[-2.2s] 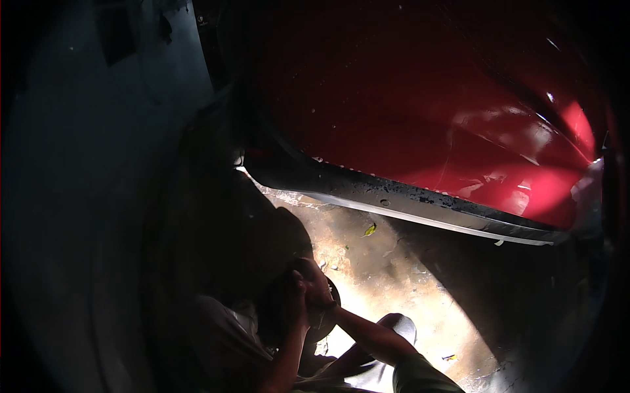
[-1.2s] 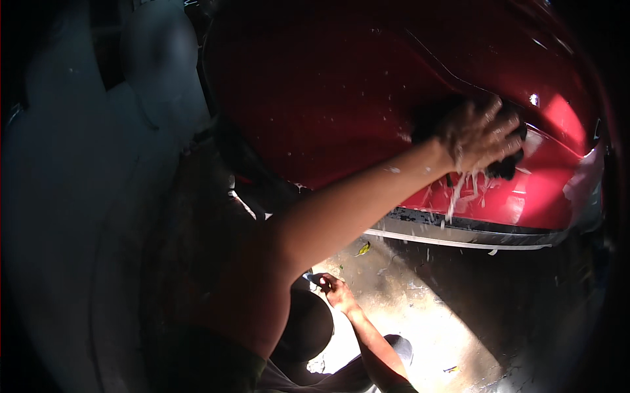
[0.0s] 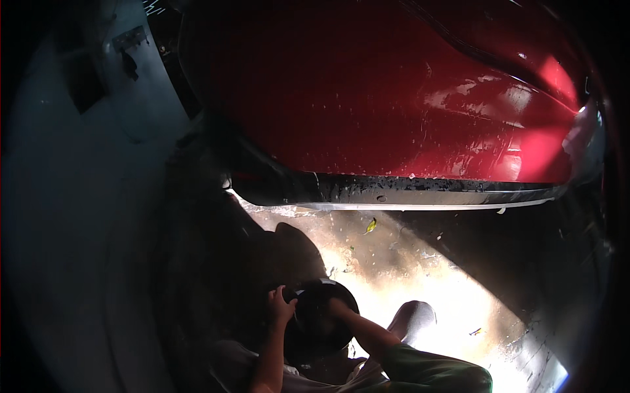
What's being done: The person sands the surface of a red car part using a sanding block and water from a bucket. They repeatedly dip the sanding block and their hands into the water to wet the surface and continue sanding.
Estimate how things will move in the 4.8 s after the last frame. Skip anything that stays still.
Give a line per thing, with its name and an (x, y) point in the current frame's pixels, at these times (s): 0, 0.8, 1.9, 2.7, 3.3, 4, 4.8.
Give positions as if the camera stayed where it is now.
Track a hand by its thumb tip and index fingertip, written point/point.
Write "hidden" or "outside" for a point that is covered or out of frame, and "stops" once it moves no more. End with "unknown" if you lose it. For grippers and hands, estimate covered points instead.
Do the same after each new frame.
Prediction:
black and yellow sanding block: hidden hidden (362, 284) (309, 65) (270, 76) (251, 101) (304, 122)
black water bucket: (321, 316) (331, 326) (327, 302) stops
left hand: (305, 308)/(288, 289) (322, 300)/(330, 288) (425, 108)/(447, 79) (209, 13)/outside (194, 11)/outside (212, 25)/outside (214, 21)/(215, 12)
right hand: (326, 318)/(327, 312) (334, 332)/(342, 328) (359, 289)/(364, 282) (317, 75)/(302, 30) (273, 101)/(250, 66) (261, 103)/(236, 82) (305, 137)/(274, 115)

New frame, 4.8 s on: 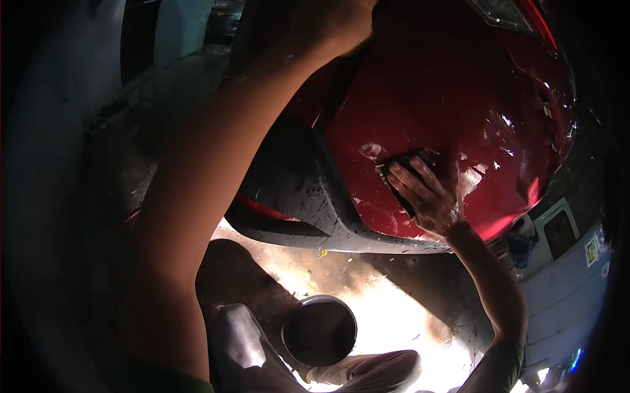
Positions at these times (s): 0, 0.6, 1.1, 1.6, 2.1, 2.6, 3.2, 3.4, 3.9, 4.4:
black and yellow sanding block: (403, 184) (387, 128) (347, 146) (407, 194) (343, 156) (349, 157) (358, 139) (390, 184) (347, 160) (353, 151)
left hand: (372, 2)/outside (377, 11)/outside (376, 5)/outside (386, 7)/outside (380, 10)/outside (376, 8)/outside (373, 5)/outside (377, 6)/outside stops
right hand: (382, 191)/(371, 161) (376, 139)/(372, 94) (356, 158)/(336, 129) (404, 204)/(392, 181) (351, 185)/(329, 147) (363, 156)/(343, 128) (365, 149)/(357, 107) (379, 196)/(366, 166) (358, 182)/(334, 155) (366, 161)/(358, 142)

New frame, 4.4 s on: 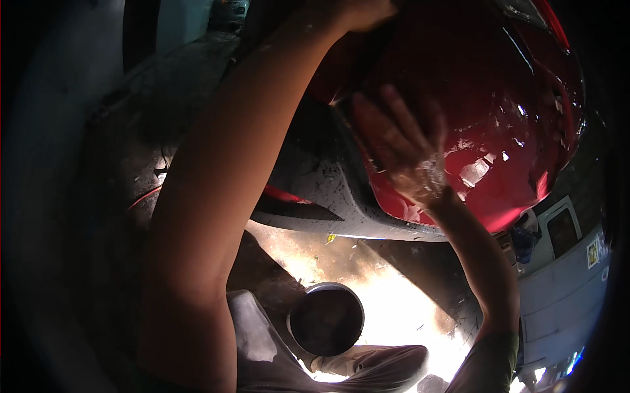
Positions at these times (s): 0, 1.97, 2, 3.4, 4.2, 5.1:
black and yellow sanding block: (372, 133) (416, 248) (405, 218) (359, 130) (408, 146) (352, 150)
left hand: outside (352, 174)/(347, 163) (352, 147)/(347, 134) (303, 59)/(316, 71) (325, 71)/(327, 87) (304, 61)/(313, 77)
right hand: (385, 143)/(378, 124) (390, 259)/(396, 228) (392, 241)/(402, 209) (374, 160)/(352, 117) (405, 161)/(408, 123) (376, 169)/(355, 134)

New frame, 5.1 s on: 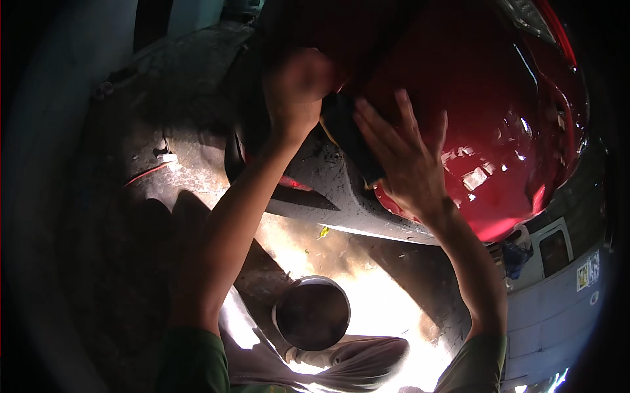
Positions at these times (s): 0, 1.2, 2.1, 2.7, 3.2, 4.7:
black and yellow sanding block: (354, 140) (370, 171) (360, 170) (357, 167) (354, 170) (348, 142)
right hand: (376, 161)/(358, 124) (380, 174)/(373, 145) (368, 174)/(360, 136) (373, 178)/(369, 144) (362, 178)/(354, 140) (364, 166)/(353, 122)

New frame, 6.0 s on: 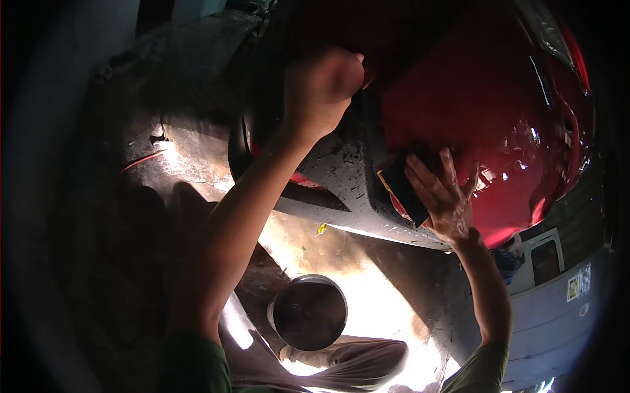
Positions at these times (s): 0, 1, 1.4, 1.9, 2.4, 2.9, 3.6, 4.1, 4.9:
black and yellow sanding block: (408, 187) (458, 94) (388, 121) (415, 106) (433, 75) (372, 140) (388, 134) (441, 77) (423, 52)
left hand: (362, 58)/(357, 68) (356, 59)/(350, 71) (353, 61)/(346, 73) (353, 60)/(346, 74) (349, 58)/(341, 72) (354, 58)/(343, 72) (351, 58)/(342, 73) (350, 59)/(339, 73) (346, 63)/(335, 75)
right hand: (417, 187)/(405, 165) (448, 106)/(448, 75) (401, 127)/(406, 89) (432, 113)/(422, 80) (436, 102)/(433, 61) (390, 142)/(383, 107) (413, 135)/(401, 102) (425, 114)/(430, 67) (424, 90)/(435, 42)

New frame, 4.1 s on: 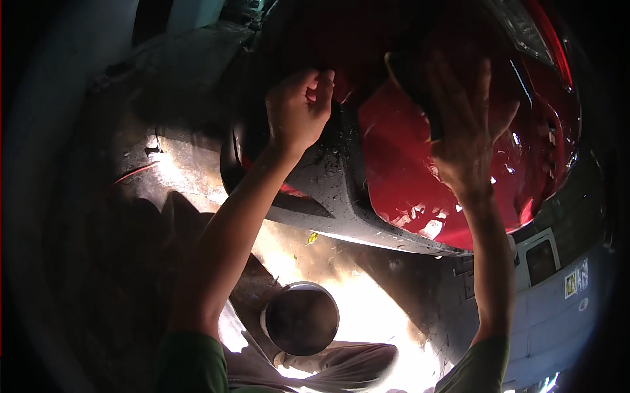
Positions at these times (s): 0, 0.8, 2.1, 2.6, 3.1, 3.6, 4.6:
black and yellow sanding block: (418, 90) (401, 68) (436, 24) (379, 127) (503, 117) (391, 113) (378, 284)
left hand: (334, 77)/(325, 91) (331, 81)/(321, 93) (331, 83)/(322, 94) (327, 83)/(316, 96) (368, 100)/(347, 106) (368, 104)/(344, 114) (375, 275)/(380, 248)
right hand: (405, 126)/(407, 82) (403, 104)/(412, 58) (427, 65)/(438, 20) (393, 144)/(407, 99) (490, 128)/(506, 92) (391, 120)/(397, 77) (380, 268)/(391, 254)

